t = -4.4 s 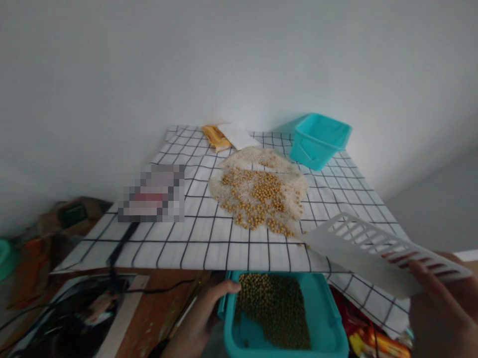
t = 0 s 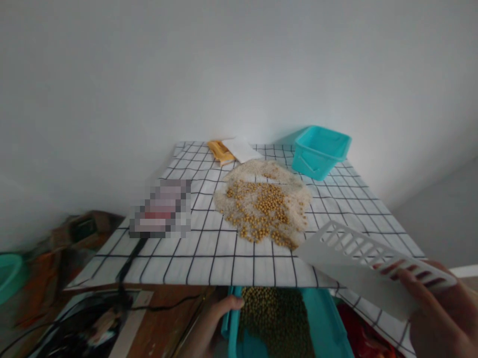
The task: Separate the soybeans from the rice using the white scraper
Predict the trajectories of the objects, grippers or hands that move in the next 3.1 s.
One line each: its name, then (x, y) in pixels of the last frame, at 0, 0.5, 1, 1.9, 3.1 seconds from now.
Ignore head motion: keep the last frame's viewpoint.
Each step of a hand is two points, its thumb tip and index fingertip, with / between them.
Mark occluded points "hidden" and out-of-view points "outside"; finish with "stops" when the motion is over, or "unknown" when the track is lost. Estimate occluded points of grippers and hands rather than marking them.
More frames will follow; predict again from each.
white slotted plastic scraper: hidden (374, 265) (373, 265) (375, 278) (364, 264)

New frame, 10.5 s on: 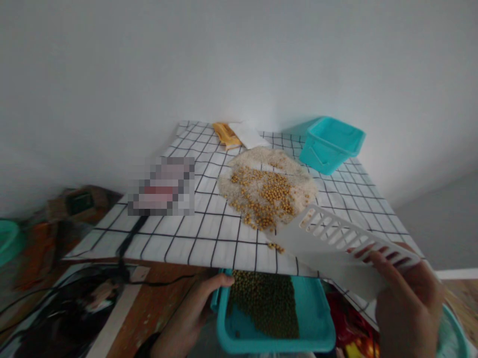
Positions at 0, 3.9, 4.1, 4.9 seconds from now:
white slotted plastic scraper: (345, 251) (347, 245) (345, 250) (331, 247)
right hand: (368, 251)/(370, 254) (369, 247)/(373, 247) (369, 251)/(372, 251) (356, 245)/(356, 242)

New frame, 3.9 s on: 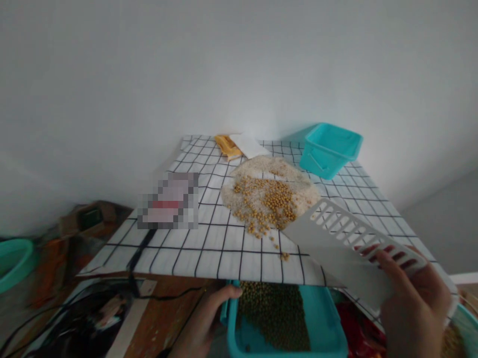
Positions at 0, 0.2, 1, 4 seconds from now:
white slotted plastic scraper: (353, 250) (351, 255) (337, 252) (331, 245)
right hand: (375, 251)/(380, 251) (375, 255)/(379, 255) (361, 249)/(362, 246) (356, 242)/(360, 245)

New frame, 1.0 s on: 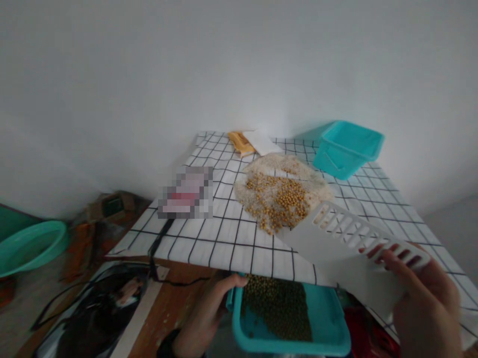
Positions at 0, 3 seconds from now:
white slotted plastic scraper: (351, 255) (346, 246)

